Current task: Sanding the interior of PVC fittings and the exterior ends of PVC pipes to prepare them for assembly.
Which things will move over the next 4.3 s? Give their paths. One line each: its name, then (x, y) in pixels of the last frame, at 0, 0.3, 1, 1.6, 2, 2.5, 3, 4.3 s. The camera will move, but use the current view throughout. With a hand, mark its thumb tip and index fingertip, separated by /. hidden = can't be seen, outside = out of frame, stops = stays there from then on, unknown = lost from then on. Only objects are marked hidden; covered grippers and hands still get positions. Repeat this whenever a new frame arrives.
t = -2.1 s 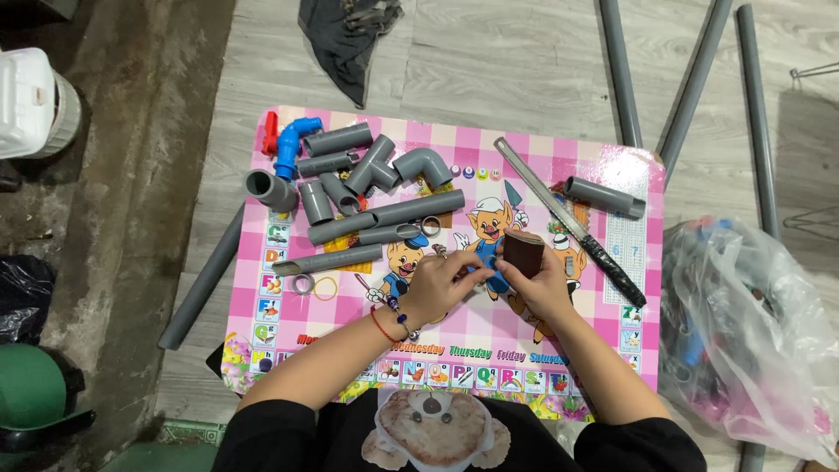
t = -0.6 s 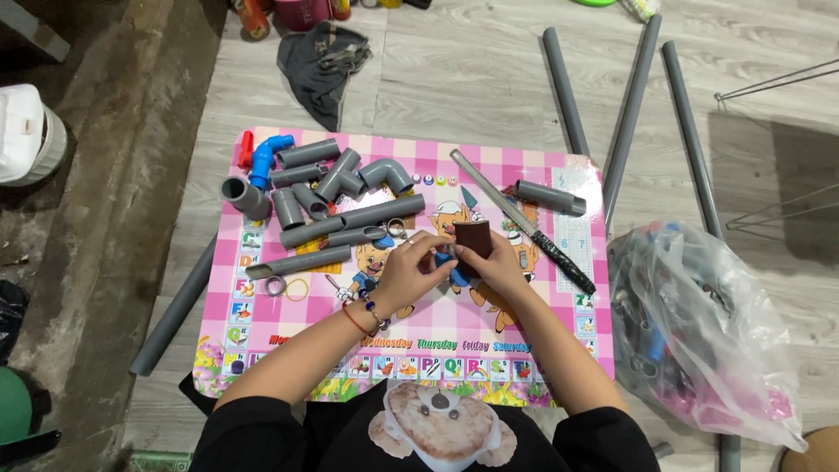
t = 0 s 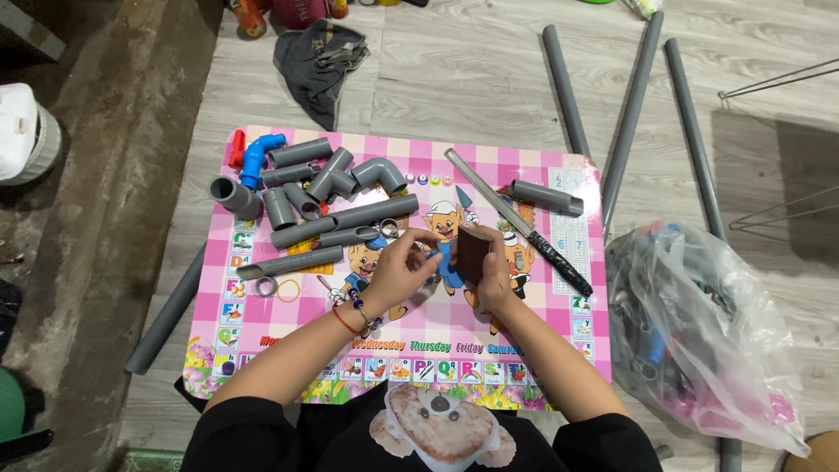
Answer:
folded brown sandpaper: (471, 254) (445, 258) (447, 255) (448, 253) (446, 263) (441, 265) stops
left hand: (439, 257)/(435, 242) (442, 268)/(434, 245) (440, 270)/(418, 245) (439, 272)/(419, 236) (442, 276)/(421, 240) (439, 271)/(424, 238) (442, 278)/(427, 243) (441, 280)/(425, 239)
right hand: (495, 254)/(470, 232) (447, 275)/(439, 242) (441, 274)/(439, 245) (442, 266)/(445, 235) (438, 278)/(438, 251) (434, 283)/(434, 254) (433, 281)/(432, 250) (430, 282)/(428, 260)

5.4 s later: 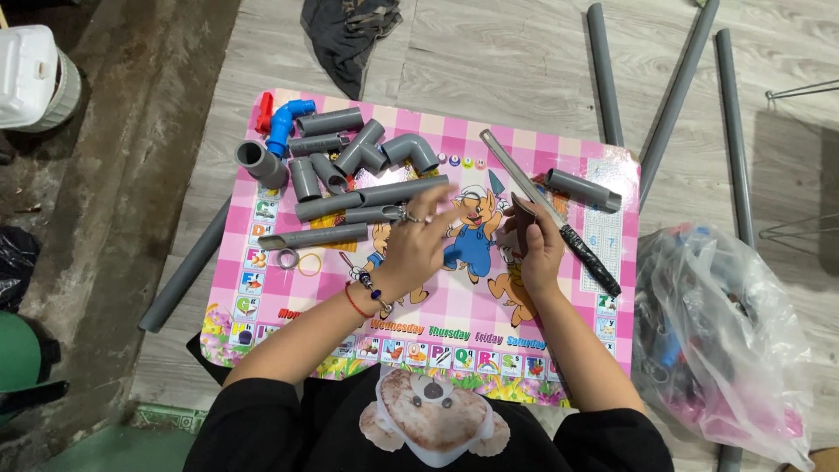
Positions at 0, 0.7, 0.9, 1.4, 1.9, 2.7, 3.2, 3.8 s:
folded brown sandpaper: (522, 223) (524, 222) (525, 224) (523, 221) (516, 223) (487, 245) (490, 246) (481, 241)
thin gray PVC ring: (471, 201) (483, 222) (486, 228) (493, 241) (481, 242) (472, 240) (476, 236) (461, 231)
left hand: (437, 221)/(473, 211) (468, 210)/(474, 196) (480, 212)/(480, 196) (474, 253)/(486, 227) (467, 249)/(477, 231) (470, 254)/(473, 225) (469, 251)/(464, 212) (458, 242)/(450, 213)
right hand: (535, 227)/(517, 201) (538, 225)/(516, 202) (540, 224)/(517, 203) (541, 221)/(518, 203) (529, 231)/(511, 210) (486, 279)/(475, 248) (495, 270)/(473, 246) (466, 257)/(462, 241)

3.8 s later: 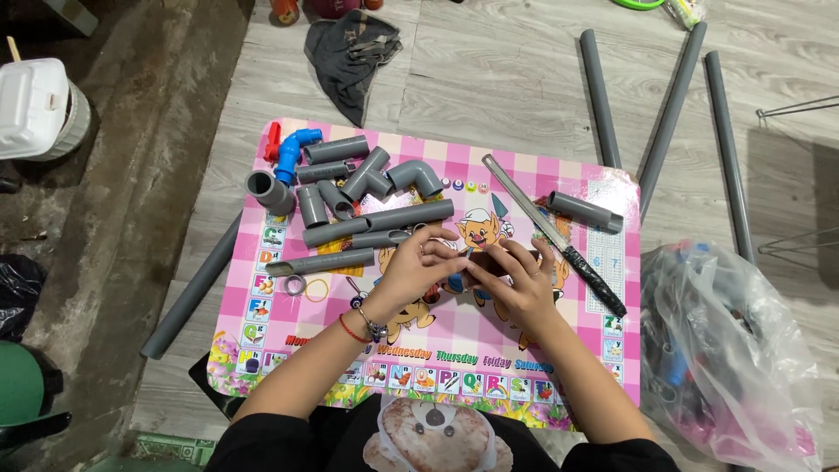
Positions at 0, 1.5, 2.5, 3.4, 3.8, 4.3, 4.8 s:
folded brown sandpaper: (486, 265) (484, 266) (488, 273) (488, 290) (494, 277) (498, 278) (514, 283)
thin gray PVC ring: (465, 254) (466, 258) (475, 269) (474, 279) (477, 273) (476, 279) (442, 307)
left hand: (464, 266)/(454, 237) (468, 267)/(462, 246) (474, 283)/(470, 263) (472, 292)/(460, 267) (478, 287)/(456, 266) (476, 286)/(458, 263) (451, 273)/(449, 242)
right hand: (472, 281)/(467, 265) (476, 277)/(471, 269) (491, 285)/(475, 288) (497, 295)/(473, 293) (474, 288)/(470, 283) (486, 289)/(471, 284) (540, 275)/(497, 268)

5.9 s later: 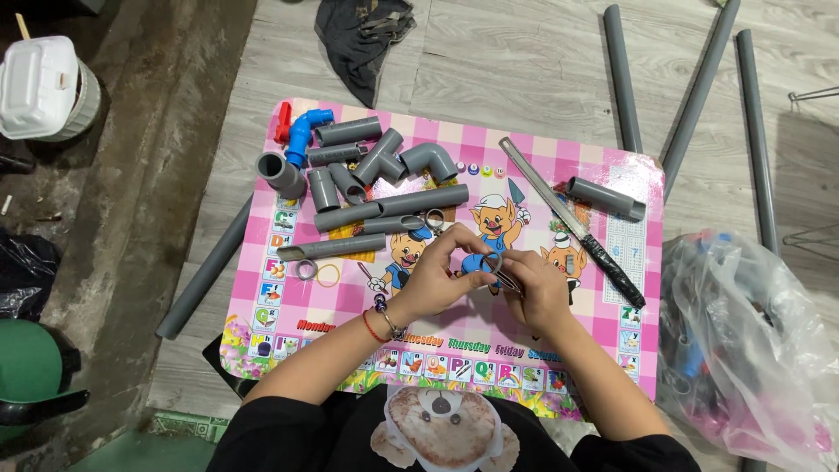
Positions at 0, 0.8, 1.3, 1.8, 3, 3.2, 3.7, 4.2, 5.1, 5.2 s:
folded brown sandpaper: (509, 279) (505, 256) (502, 261) (506, 262) (505, 275) (506, 272) (501, 277) (503, 287) (502, 272) (501, 271)
thin gray PVC ring: (492, 262) (484, 248) (488, 247) (491, 257) (503, 274) (499, 271) (500, 277) (495, 284) (494, 266) (492, 266)
left hand: (496, 280)/(487, 250) (487, 258)/(497, 233) (488, 261)/(486, 222) (493, 270)/(485, 233) (501, 292)/(504, 257) (503, 286)/(501, 252) (499, 293)/(499, 265) (496, 304)/(495, 279) (504, 281)/(493, 261) (503, 280)/(491, 261)
right hand: (504, 282)/(506, 263) (503, 268)/(512, 238) (502, 268)/(509, 243) (506, 261)/(506, 258) (511, 276)/(514, 268) (506, 273)/(508, 257) (507, 277)/(507, 266) (500, 292)/(496, 291) (504, 266)/(506, 267) (504, 267)/(503, 268)

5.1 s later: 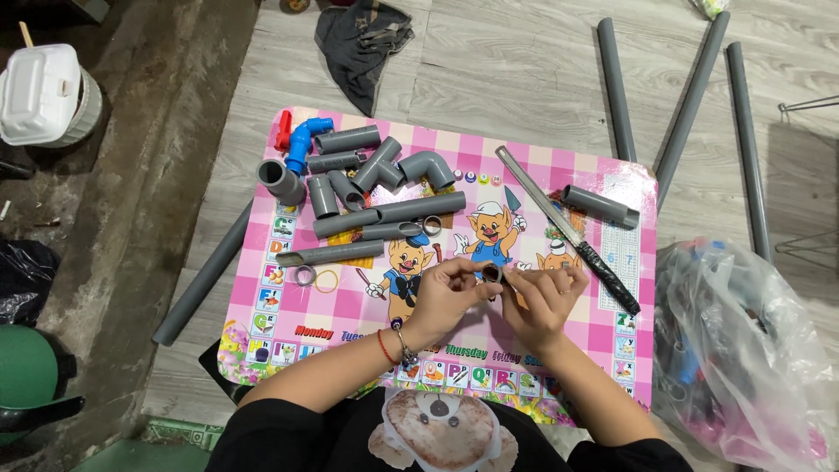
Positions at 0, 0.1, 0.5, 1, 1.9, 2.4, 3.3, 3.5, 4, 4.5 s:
folded brown sandpaper: (498, 278) (498, 277) (509, 301) (500, 309) (507, 277) (505, 276) (505, 276) (504, 277) (495, 290) (496, 295)
thin gray PVC ring: (490, 273) (489, 272) (499, 295) (495, 294) (484, 265) (482, 266) (481, 267) (481, 267) (486, 272) (488, 272)
left hand: (501, 287)/(490, 268) (499, 286)/(488, 267) (499, 313)/(494, 290) (491, 313)/(491, 285) (491, 274)/(480, 266) (488, 274)/(473, 268) (491, 271)/(482, 265) (489, 273)/(481, 265) (495, 284)/(486, 265) (493, 287)/(485, 261)
right hand: (501, 272)/(502, 273) (501, 273)/(500, 274) (503, 306)/(499, 302) (496, 308)/(490, 303) (489, 280)/(493, 262) (489, 286)/(503, 267) (484, 282)/(500, 257) (481, 284)/(494, 254) (495, 281)/(481, 278) (499, 282)/(492, 309)

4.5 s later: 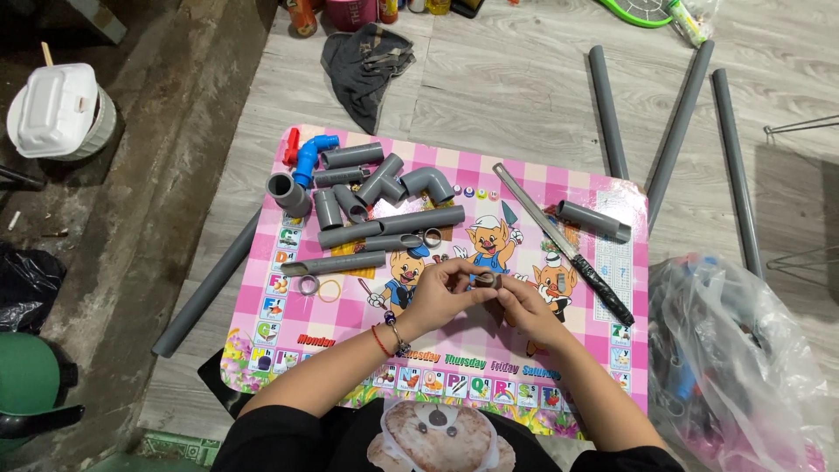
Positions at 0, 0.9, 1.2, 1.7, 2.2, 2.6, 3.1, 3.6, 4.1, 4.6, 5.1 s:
folded brown sandpaper: (496, 303) (500, 281) (500, 281) (505, 281) (509, 283) (497, 285) (497, 278) (496, 280) (497, 287) (494, 284) (491, 297)
thin gray PVC ring: (488, 281) (480, 270) (477, 265) (487, 263) (494, 269) (481, 272) (480, 266) (486, 267) (480, 283) (481, 280) (479, 294)
left hand: (492, 294)/(485, 270) (488, 279)/(477, 269) (483, 273)/(474, 266) (439, 242)/(465, 260) (445, 243)/(471, 281) (485, 269)/(484, 259) (485, 267)/(481, 257) (481, 266)/(482, 264) (492, 298)/(479, 276) (492, 293)/(480, 273) (485, 311)/(481, 289)
right hand: (498, 290)/(491, 317) (477, 286)/(491, 269) (477, 286)/(491, 264) (485, 280)/(497, 261) (488, 277)/(499, 265) (471, 287)/(482, 265) (476, 283)/(485, 256) (493, 275)/(492, 267) (487, 286)/(482, 273) (485, 288)/(491, 271) (481, 301)/(483, 289)

